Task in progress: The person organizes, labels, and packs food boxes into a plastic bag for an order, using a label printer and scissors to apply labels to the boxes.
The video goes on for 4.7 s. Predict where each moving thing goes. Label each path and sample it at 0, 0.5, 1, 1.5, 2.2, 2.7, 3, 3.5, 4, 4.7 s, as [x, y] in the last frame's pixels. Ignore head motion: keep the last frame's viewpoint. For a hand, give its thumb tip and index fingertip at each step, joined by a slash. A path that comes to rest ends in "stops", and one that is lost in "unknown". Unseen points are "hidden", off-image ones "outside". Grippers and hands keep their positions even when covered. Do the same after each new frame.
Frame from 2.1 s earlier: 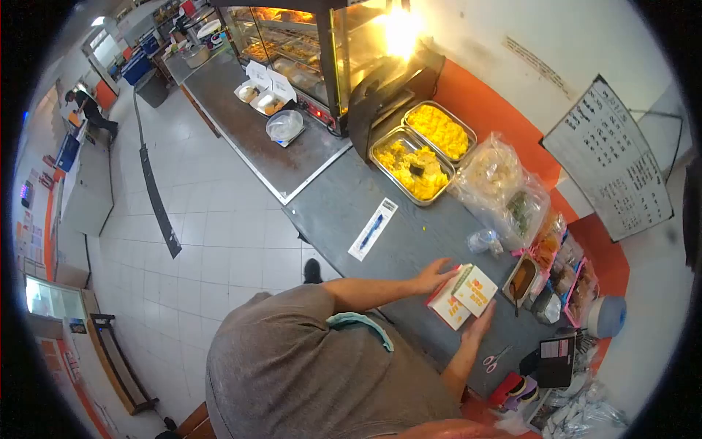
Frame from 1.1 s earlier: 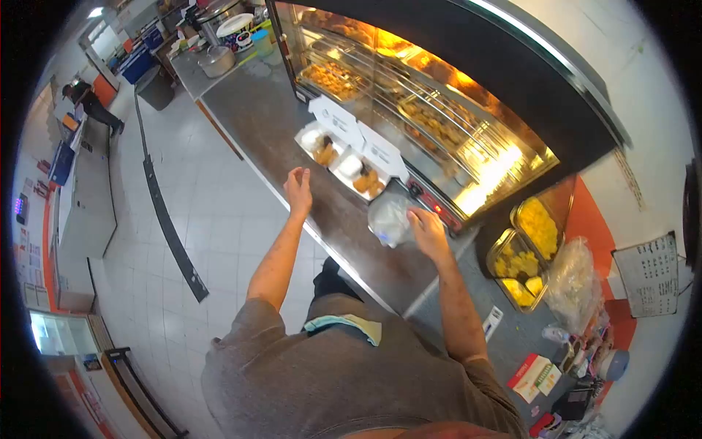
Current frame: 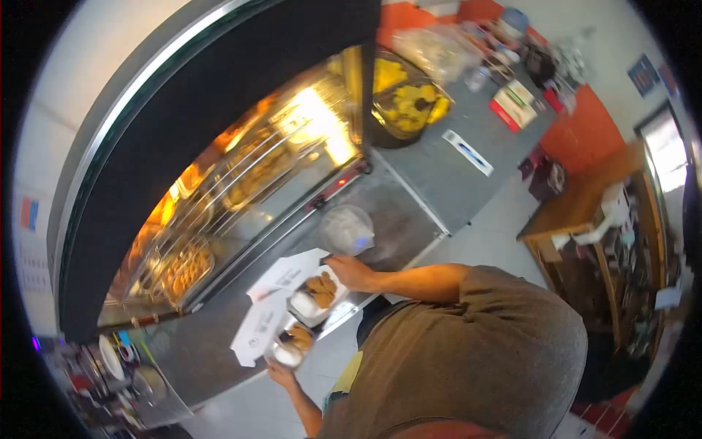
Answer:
orange-lidded Mang Katsu meal box: [310, 292] [484, 189] [477, 165] [477, 165] [477, 165] [467, 163] [466, 156] [483, 144] [506, 133] [497, 138]
orange-lidded Mang Katsu meal box: [284, 340] [419, 228] [435, 202] [442, 181] stops
left hand: [269, 358]/[272, 354] [399, 233]/[396, 242] [433, 200]/[423, 198] [571, 193]/[571, 188] [501, 183]/[489, 188] [448, 193]/[434, 199] [459, 184]/[446, 185] [460, 155]/[453, 158] [479, 115]/[472, 132] [476, 150]/[463, 154]
right hand: [337, 267]/[328, 261] [497, 180]/[492, 180] [500, 168]/[499, 162] [575, 242]/[572, 244] [557, 213]/[554, 216] [472, 160]/[471, 158] [480, 157]/[477, 155] [486, 138]/[484, 141] [497, 115]/[492, 118] [490, 134]/[485, 134]

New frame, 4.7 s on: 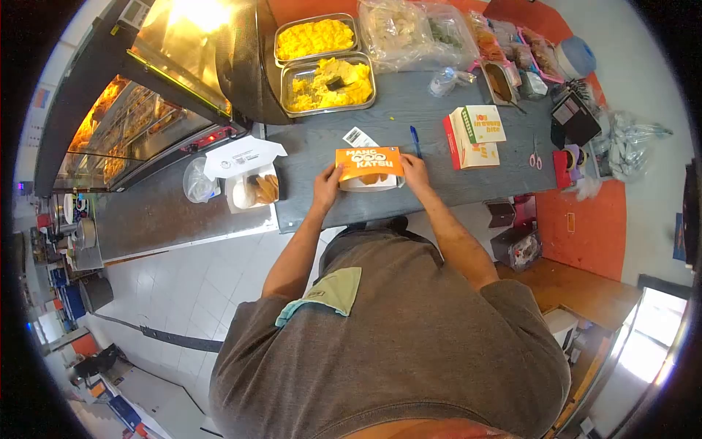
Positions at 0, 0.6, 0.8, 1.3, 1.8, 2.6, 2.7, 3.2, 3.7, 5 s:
orange-lidded Mang Katsu meal box: [369, 167] [369, 175] [369, 176] [367, 177] [384, 177] [461, 267] [461, 267] [461, 267] [461, 267] [365, 167]
small white sticker label: hidden hidden hidden hidden hidden hidden hidden [529, 363] [520, 371] [384, 176]
white label paper strip: [506, 346] [506, 346] [506, 346] [506, 346] [506, 346] [512, 348] [515, 347] [535, 361] [536, 364] hidden
left hand: [345, 166]/[339, 162] [347, 182]/[338, 170] [347, 174]/[341, 149] [360, 199]/[375, 185] [366, 194]/[369, 173] [502, 351]/[512, 343] [505, 347]/[510, 338] [527, 361]/[530, 358] [529, 363]/[537, 360] [362, 196]/[362, 171]
right hand: [400, 157]/[400, 154] [400, 170]/[404, 163] [399, 168]/[403, 149] [398, 194]/[391, 182] [422, 217]/[429, 207] [502, 351]/[499, 350] [508, 355]/[507, 352] [528, 369]/[533, 369] [519, 370]/[526, 370] [386, 179]/[382, 157]

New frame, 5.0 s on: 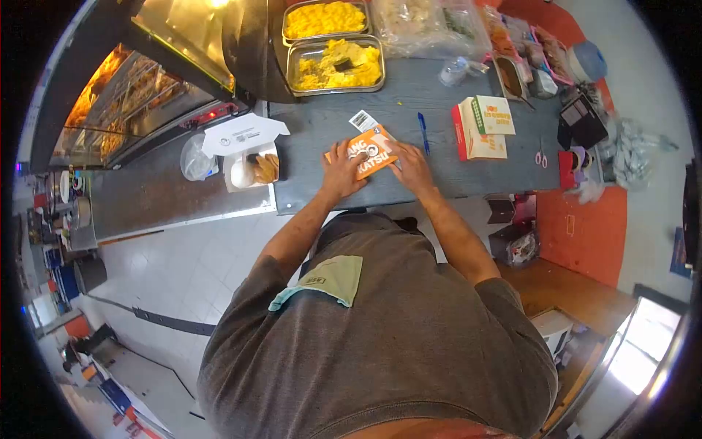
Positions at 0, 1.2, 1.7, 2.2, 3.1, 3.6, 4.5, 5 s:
orange-lidded Mang Katsu meal box: [370, 153] [369, 149] [369, 149] [372, 147] [380, 146] [536, 188] [511, 154] [511, 154]
small white sticker label: [389, 164] [376, 172] [384, 167] hidden hidden hidden hidden hidden
left hand: [364, 183]/[366, 156] [362, 177]/[369, 154] [362, 180]/[370, 156] [369, 176]/[367, 152] [376, 173]/[379, 134] [499, 209]/[500, 180] [227, 119]/[221, 114] [239, 138]/[237, 142]
right hand: [391, 167]/[389, 143] [374, 170]/[382, 176] [380, 168]/[386, 163] [401, 169]/[405, 169] [419, 204]/[418, 202] [529, 208]/[546, 192] [428, 133]/[427, 130] [298, 157]/[308, 159]

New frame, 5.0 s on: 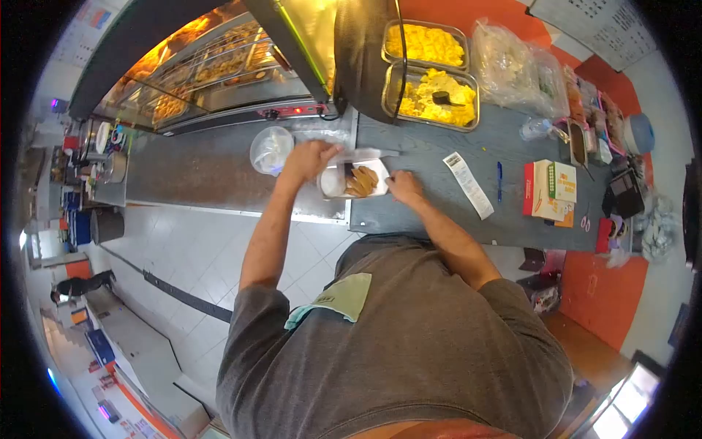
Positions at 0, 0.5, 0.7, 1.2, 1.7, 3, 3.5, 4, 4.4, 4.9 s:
orange-lidded Mang Katsu meal box: [354, 177] [414, 195] [413, 195] [416, 199] [415, 201] [422, 199] stops
left hand: [339, 148]/[331, 150] [396, 203]/[393, 189] [396, 201]/[382, 185] [385, 193]/[383, 194] [391, 203]/[378, 182] [416, 222]/[430, 201] [485, 329]/[502, 319] [502, 388]/[509, 381] [511, 396]/[514, 394] [511, 400]/[515, 398]
right hand: [385, 179]/[392, 183] [450, 192]/[455, 184] [437, 193]/[442, 187] [446, 184]/[445, 182] [445, 197]/[448, 184] [490, 312]/[496, 310] [487, 381]/[487, 383] [498, 394]/[495, 389] [513, 406]/[516, 407] [511, 407]/[515, 409]

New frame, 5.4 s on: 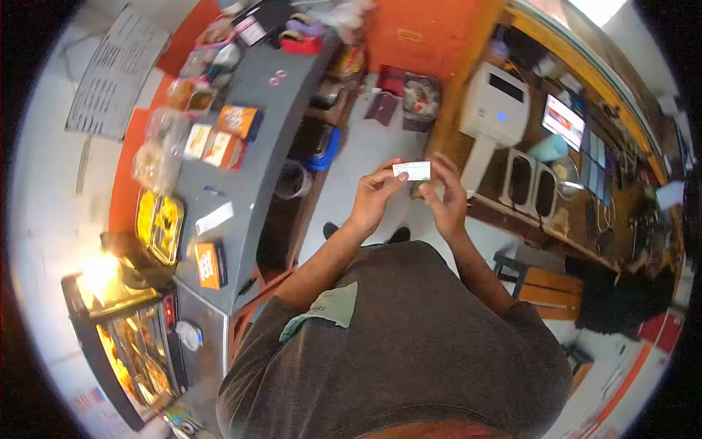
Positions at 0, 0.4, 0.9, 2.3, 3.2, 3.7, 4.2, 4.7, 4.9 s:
orange-lidded Mang Katsu meal box: [211, 264] [211, 264] [206, 261] [206, 262] [206, 261] [202, 254] [237, 108] [222, 112] [226, 117]
small white sticker label: [411, 171] [252, 189] [214, 261] [215, 262] [215, 263] hidden hidden hidden hidden
left hand: [404, 180]/[409, 177] [256, 235]/[230, 220] [217, 270]/[202, 259] [217, 273]/[202, 260] [219, 272]/[203, 260] [212, 258]/[195, 252] [235, 141]/[208, 133] [191, 165]/[208, 160] [192, 154]/[205, 141]
right hand: [420, 186]/[431, 163] [255, 189]/[257, 185] [211, 259]/[217, 257] [219, 255]/[212, 253] [220, 264]/[216, 257] [247, 232]/[246, 226] [240, 101]/[247, 84] [218, 101]/[223, 115] [222, 112]/[231, 113]

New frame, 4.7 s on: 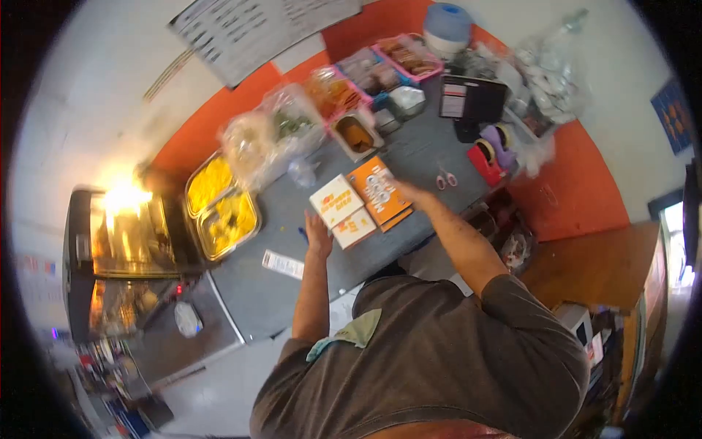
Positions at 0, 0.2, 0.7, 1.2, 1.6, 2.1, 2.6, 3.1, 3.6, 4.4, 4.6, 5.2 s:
clear plastic carrier bag: hidden hidden hidden hidden hidden [543, 159] [596, 151] [565, 141] [566, 223] [515, 319] [508, 309] [475, 325]
left hand: [306, 212]/[322, 209] [316, 206]/[336, 198] [280, 209]/[276, 209] [358, 152]/[341, 152] [373, 153]/[359, 156] [396, 148]/[384, 151] [425, 139]/[420, 138] [556, 139]/[558, 139] [506, 192]/[505, 199] [485, 293]/[468, 297] [443, 257]/[420, 269] [452, 273]/[451, 260]
right hand: [384, 177]/[375, 188] [378, 188]/[379, 184] [511, 160]/[513, 161] [536, 176]/[528, 176] [529, 168]/[522, 169] [546, 165]/[545, 168] [609, 143]/[605, 138] [599, 152]/[586, 136] [636, 265]/[632, 247] [552, 332]/[552, 332] [562, 332]/[567, 333] [539, 320]/[540, 305]

